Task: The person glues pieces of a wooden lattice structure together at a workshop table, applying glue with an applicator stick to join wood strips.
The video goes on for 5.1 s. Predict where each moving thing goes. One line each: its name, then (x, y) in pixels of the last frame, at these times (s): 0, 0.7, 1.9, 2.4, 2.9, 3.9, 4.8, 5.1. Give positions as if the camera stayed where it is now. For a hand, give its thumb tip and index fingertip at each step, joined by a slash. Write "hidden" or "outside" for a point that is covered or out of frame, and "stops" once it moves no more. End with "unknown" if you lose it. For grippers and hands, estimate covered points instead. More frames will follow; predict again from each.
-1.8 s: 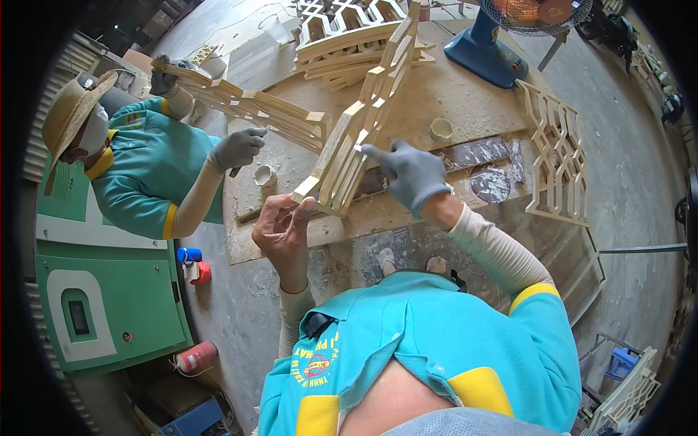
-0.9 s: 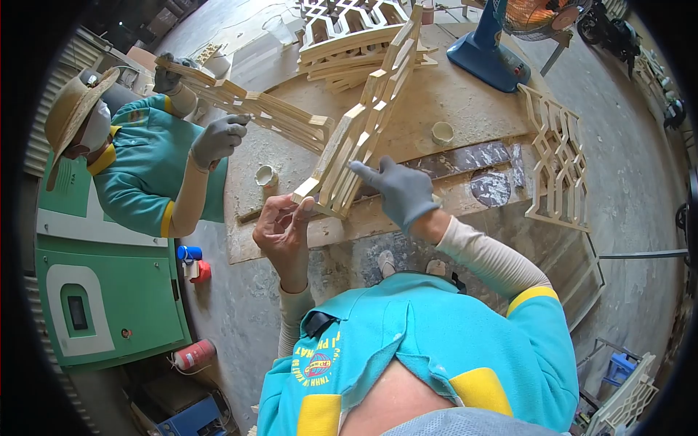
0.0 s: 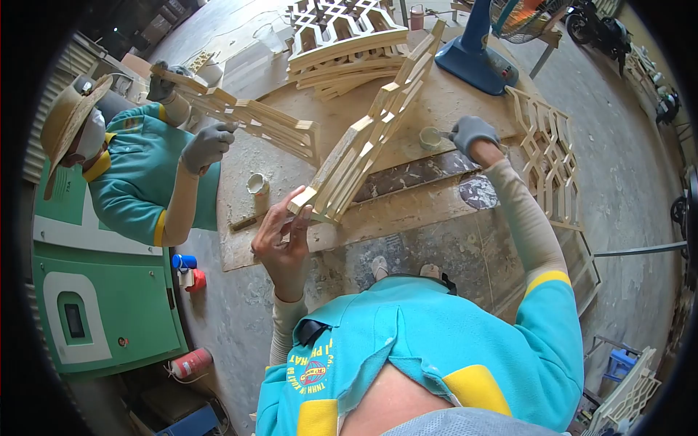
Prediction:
wooden lattice panel: (372, 129) (387, 124) (374, 122) (367, 122) stops
thin glue applicator stick: (445, 135) (450, 139) (376, 152) (351, 184) (369, 158) (332, 199) (350, 179) (350, 170)
left hand: (308, 208)/(298, 191) (299, 197)/(291, 184) (296, 196)/(286, 179) (298, 195)/(287, 178) (301, 200)/(290, 183) (289, 195)/(281, 182) (286, 188)/(281, 177) (292, 191)/(283, 177)
right hand: (455, 134)/(454, 131) (450, 138)/(455, 141) (408, 149)/(385, 152) (381, 190)/(358, 184) (385, 171)/(373, 166) (357, 209)/(341, 198) (368, 187)/(356, 174) (368, 178)/(362, 172)

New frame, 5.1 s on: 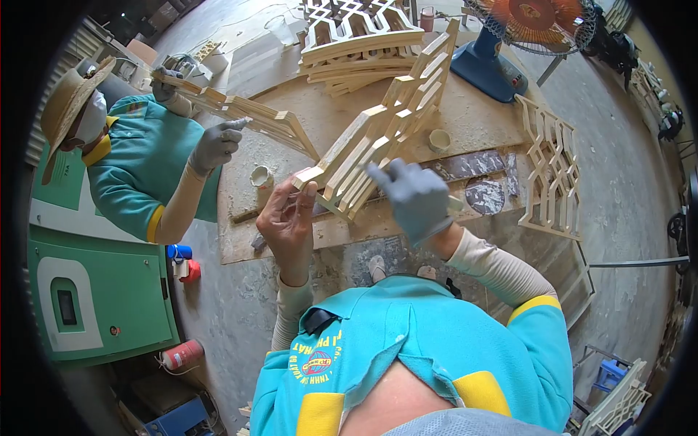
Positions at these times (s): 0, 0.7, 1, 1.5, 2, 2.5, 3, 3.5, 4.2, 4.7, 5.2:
wooden lattice panel: (393, 120) (388, 123) (390, 123) (392, 123) (388, 129) (388, 139) (391, 142) (390, 143) stops
thin glue applicator stick: (370, 169) (381, 186) (376, 174) (386, 149) (398, 160) (379, 174) (376, 181) (385, 169) (383, 169) (382, 164) (372, 173)
left hand: (312, 186)/(301, 172) (303, 183)/(294, 171) (305, 188)/(297, 173) (312, 191)/(302, 174) (296, 211)/(285, 192) (298, 227)/(286, 209) (303, 233)/(292, 215) (301, 234)/(289, 215) (294, 227)/(285, 208) stops
right hand: (387, 179)/(382, 172) (405, 201)/(387, 184) (396, 189)/(377, 173) (408, 165)/(392, 155) (419, 181)/(400, 159) (398, 200)/(382, 175) (398, 199)/(379, 179) (405, 188)/(386, 168) (394, 185)/(382, 170) (400, 182)/(385, 165) (385, 190)/(371, 176)

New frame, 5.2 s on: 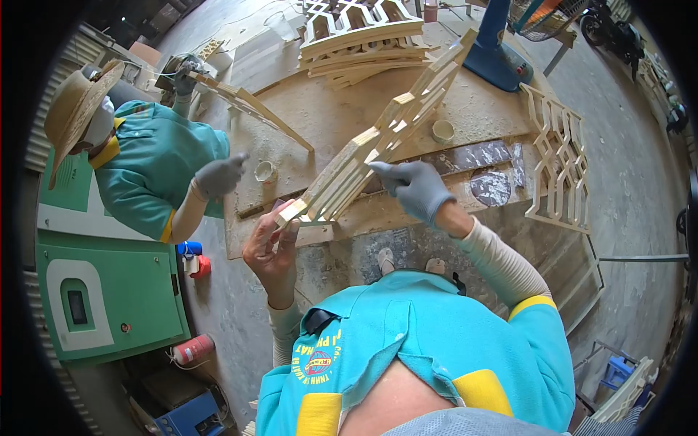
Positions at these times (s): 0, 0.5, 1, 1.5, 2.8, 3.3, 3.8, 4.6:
wooden lattice panel: (384, 133) (383, 134) (371, 136) (371, 135) (370, 127) (375, 132) (379, 135) (404, 136)
thin glue applicator stick: (374, 166) (353, 193) (358, 180) (345, 201) (337, 202) (336, 206) (341, 214) (370, 204)
left hand: (294, 222)/(284, 203) (307, 215)/(296, 196) (304, 213)/(294, 195) (302, 208)/(292, 191) (292, 197)/(282, 183) (301, 207)/(289, 191) (304, 213)/(292, 196) (349, 183)/(330, 163)
right hand: (387, 182)/(372, 169) (379, 204)/(355, 187) (379, 201)/(355, 182) (374, 214)/(348, 201) (363, 221)/(340, 202) (356, 224)/(336, 205) (359, 231)/(338, 211) (400, 222)/(376, 195)

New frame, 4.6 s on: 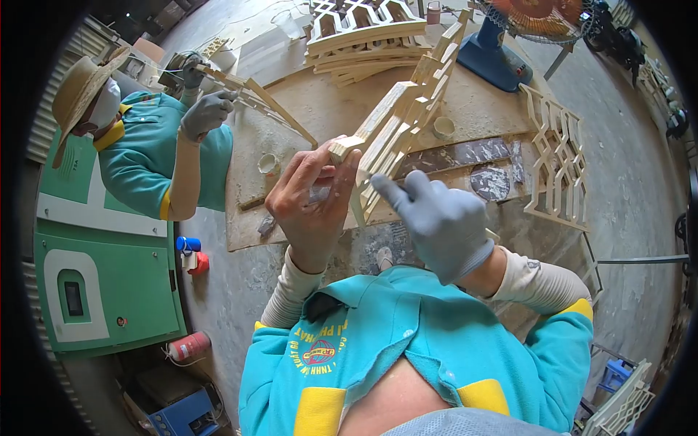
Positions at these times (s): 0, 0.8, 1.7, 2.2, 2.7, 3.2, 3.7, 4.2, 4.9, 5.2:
wooden lattice panel: (409, 114) (390, 97) (408, 102) (411, 107) (396, 125) (405, 130) (400, 126) (399, 121) (389, 116) (389, 116)
thin glue applicator stick: (375, 180) (362, 167) (368, 171) (379, 151) (351, 201) (346, 216) (370, 181) (387, 152) (352, 184) (370, 161)
left hand: (355, 158)/(338, 138) (304, 123)/(297, 123) (345, 141)/(330, 129) (341, 153)/(325, 141) (317, 197)/(303, 178) (335, 215)/(319, 195) (327, 208)/(309, 193) (323, 205)/(309, 192) (312, 188)/(300, 186) (311, 187)/(299, 184)
right hand: (404, 198)/(381, 170) (383, 197)/(368, 166) (402, 188)/(376, 167) (418, 172)/(393, 147) (379, 224)/(356, 198) (375, 239)/(350, 216) (401, 205)/(373, 181) (409, 177)/(382, 152) (385, 206)/(352, 185) (395, 185)/(367, 164)

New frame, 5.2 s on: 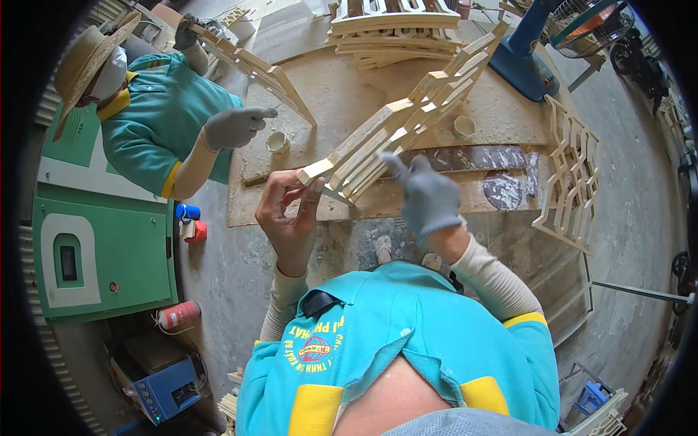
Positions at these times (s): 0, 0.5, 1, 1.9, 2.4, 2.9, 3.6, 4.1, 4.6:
thin glue applicator stick: (386, 157) (401, 187) (384, 140) (377, 158) (358, 184) (479, 130) (463, 133) (384, 170) (395, 157)
left hand: (321, 180)/(309, 175) (315, 173)/(304, 168) (313, 168)/(302, 165) (318, 172)/(307, 169) (320, 174)/(308, 167) (316, 168)/(309, 153) (314, 157)/(304, 146) (319, 163)/(308, 151) (324, 170)/(315, 156)
right hand: (409, 185)/(383, 160) (392, 174)/(383, 175) (402, 167)/(381, 138) (404, 181)/(375, 159) (391, 199)/(363, 186) (486, 126)/(493, 122) (469, 142)/(465, 139) (417, 175)/(390, 168) (420, 163)/(395, 155)

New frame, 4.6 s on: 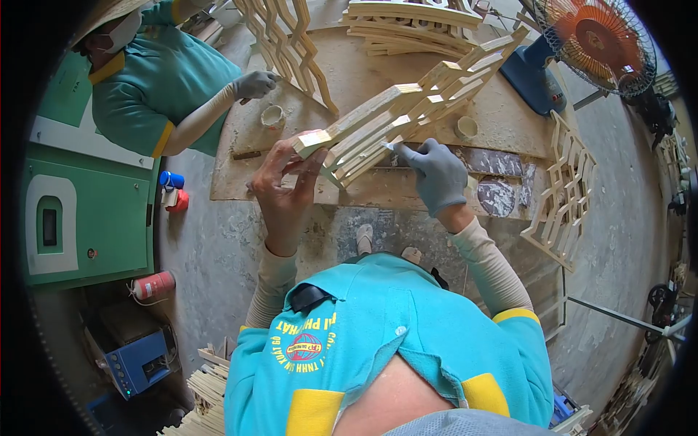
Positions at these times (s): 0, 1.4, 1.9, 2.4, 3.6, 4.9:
wooden lattice panel: (420, 105) (414, 104) (414, 101) (419, 103) (406, 99) (528, 76)
thin glue applicator stick: (396, 148) (349, 180) (362, 170) (390, 150) (396, 166) (453, 150)
left hand: (322, 152)/(314, 136) (326, 158)/(318, 141) (326, 158)/(317, 139) (326, 158)/(318, 141) (316, 95)/(299, 73) (545, 54)/(532, 21)
right hand: (420, 158)/(396, 145) (378, 195)/(354, 176) (390, 196)/(367, 170) (412, 187)/(393, 153) (425, 196)/(407, 166) (468, 171)/(441, 136)

